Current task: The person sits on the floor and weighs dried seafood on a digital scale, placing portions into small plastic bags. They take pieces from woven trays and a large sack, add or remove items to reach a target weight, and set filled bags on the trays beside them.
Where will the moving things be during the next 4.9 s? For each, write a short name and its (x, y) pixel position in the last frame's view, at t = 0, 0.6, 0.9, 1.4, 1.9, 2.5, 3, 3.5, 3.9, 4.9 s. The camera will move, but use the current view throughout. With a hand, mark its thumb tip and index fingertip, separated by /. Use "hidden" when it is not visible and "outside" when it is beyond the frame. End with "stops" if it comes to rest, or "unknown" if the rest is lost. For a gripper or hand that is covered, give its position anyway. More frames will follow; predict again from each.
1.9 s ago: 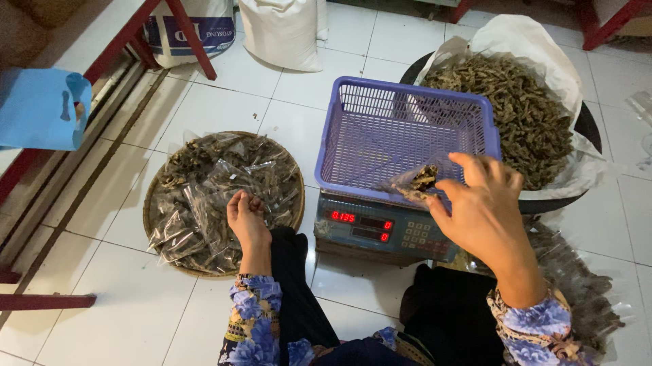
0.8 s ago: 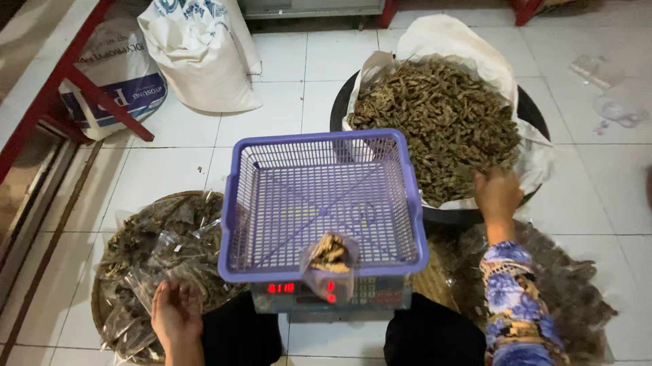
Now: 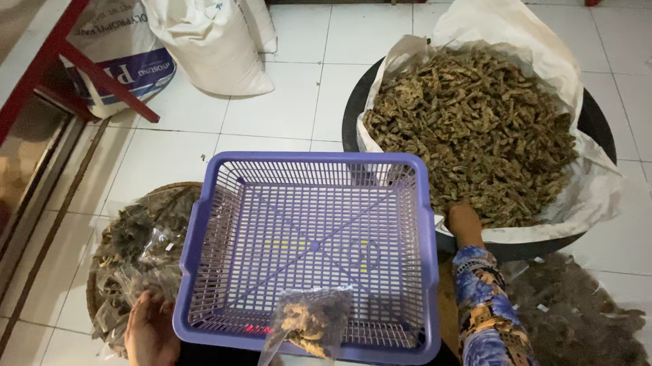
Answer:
clear plastic bag of dried seafood: (306, 324) (306, 324) (306, 324) (306, 324) (306, 324) (305, 328) (548, 359) (520, 313) (510, 288) hidden
small dried seafood piece: hidden (502, 244) outside hidden hidden hidden hidden hidden hidden hidden
left hand: (142, 296)/(147, 290) (152, 292)/(157, 287) (156, 293)/(160, 289) (130, 308)/(135, 300) (129, 311)/(135, 303) (129, 310)/(134, 303) (132, 306)/(135, 303) (142, 303)/(147, 299) (154, 295)/(160, 290) (131, 317)/(118, 316)
right hand: (441, 211)/(442, 202) (478, 241)/(484, 224) outside outside outside outside outside (512, 330)/(522, 329) (491, 292)/(492, 289) (490, 360)/(496, 348)

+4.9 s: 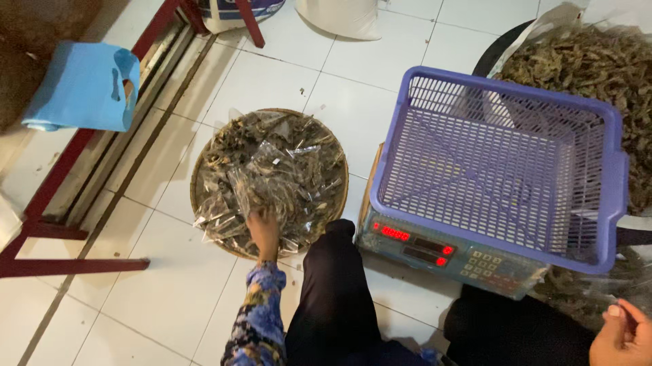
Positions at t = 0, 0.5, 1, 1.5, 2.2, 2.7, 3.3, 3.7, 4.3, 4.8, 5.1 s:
clear plastic bag of dried seafood: (261, 193) (269, 169) (271, 171) (284, 153) (511, 183) (482, 222) stops
left hand: (272, 203)/(261, 199) (283, 185)/(280, 171) (292, 183)/(292, 180) (274, 162)/(281, 150) (501, 218)/(543, 206) (472, 280)/(505, 265) (316, 236)/(307, 226) (323, 231)/(316, 224) (337, 216)/(330, 208) (340, 207)/(331, 199) (359, 217)/(357, 194)
right hand: (613, 305)/(621, 298) (605, 290)/(612, 289) (592, 300)/(603, 307) (587, 307)/(593, 307) (614, 333)/(621, 328) (607, 328)/(613, 326) (607, 326)/(613, 325) (605, 314)/(614, 307) (627, 196)/(635, 189) (597, 178)/(613, 162) (592, 178)/(598, 159)

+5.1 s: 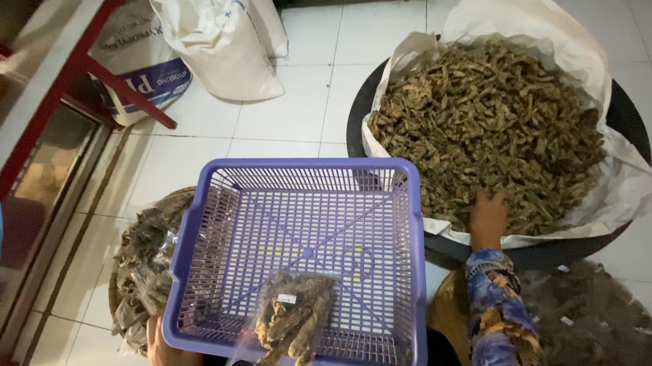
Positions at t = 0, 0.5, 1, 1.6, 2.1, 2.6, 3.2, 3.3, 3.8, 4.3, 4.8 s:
handful of dried seafood pieces: hidden (513, 206) (555, 235) outside outside outside outside outside outside outside hidden
left hand: (205, 326)/(188, 305) (189, 318)/(177, 311) (175, 336)/(170, 331) outside outside outside outside outside outside outside outside
right hand: (481, 203)/(482, 181) (507, 191)/(526, 190) (595, 266)/(594, 260) outside outside outside outside outside outside outside outside

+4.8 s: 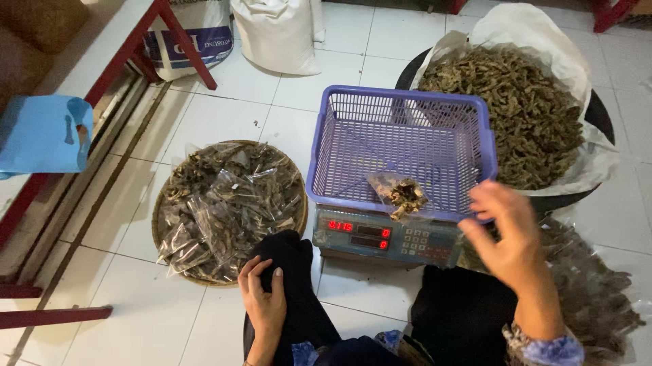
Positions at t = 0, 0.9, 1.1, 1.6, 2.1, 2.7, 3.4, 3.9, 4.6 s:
clear plastic bag of dried seafood: (400, 194) (448, 174) (560, 206) (563, 312) (531, 279) hidden hidden hidden hidden
clear plastic bag of dried seafood: hidden hidden hidden hidden hidden hidden (198, 215) (203, 207) (227, 162)
left hand: (279, 270)/(269, 262) (278, 272)/(271, 266) (276, 274)/(268, 268) (278, 273)/(271, 268) (287, 268)/(279, 262) (307, 259)/(300, 251) (207, 203)/(195, 190) (213, 203)/(209, 199) (195, 142)/(189, 141)
right hand: (465, 223)/(477, 193) (497, 165)/(503, 161) outside (573, 325)/(575, 317) (535, 283)/(539, 280) (518, 268)/(530, 266) (335, 318)/(338, 314) (482, 228)/(491, 227) (499, 252)/(505, 245)

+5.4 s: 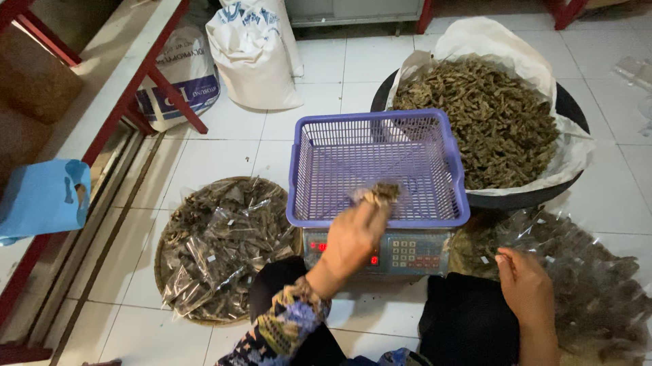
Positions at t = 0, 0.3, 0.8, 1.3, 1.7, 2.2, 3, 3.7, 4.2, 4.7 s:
clear plastic bag of dried seafood: (378, 195) (377, 210) (381, 212) (381, 212) (381, 212) (381, 196) (605, 319) (594, 322) hidden hidden
left hand: (377, 222)/(387, 204) (376, 252)/(379, 234) (246, 247)/(242, 243) (252, 249)/(247, 246) (256, 243)/(250, 240) (259, 240)/(256, 238) (246, 249)/(242, 248) (265, 246)/(262, 243) (240, 251)/(235, 249) (234, 278)/(225, 276)
right hand: (498, 257)/(502, 249) (496, 256)/(498, 248) (500, 257)/(504, 252) (501, 254)/(505, 249) (440, 261)/(442, 237) (399, 193)/(399, 189) (642, 352)/(645, 343) (581, 305)/(587, 313) (587, 279)/(592, 287) (495, 246)/(498, 245)

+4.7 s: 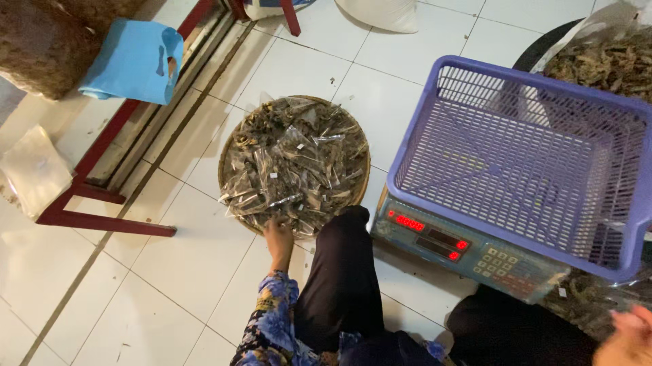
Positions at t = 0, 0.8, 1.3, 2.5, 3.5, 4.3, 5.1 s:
clear plastic bag of dried seafood: hidden (326, 160) (322, 157) (320, 146) (522, 203) (492, 209) (500, 215)
left hand: (289, 213)/(281, 208) (328, 163)/(330, 155) (326, 166)/(326, 161) (300, 125)/(297, 119) (504, 198)/(539, 194) (460, 230)/(476, 228) (434, 248)/(461, 227)
right hand: (608, 306)/(611, 307) (590, 258)/(594, 262) (589, 251)/(594, 255) (594, 293)/(592, 287) (603, 309)/(603, 302) (520, 256)/(562, 237) (553, 269)/(597, 258)

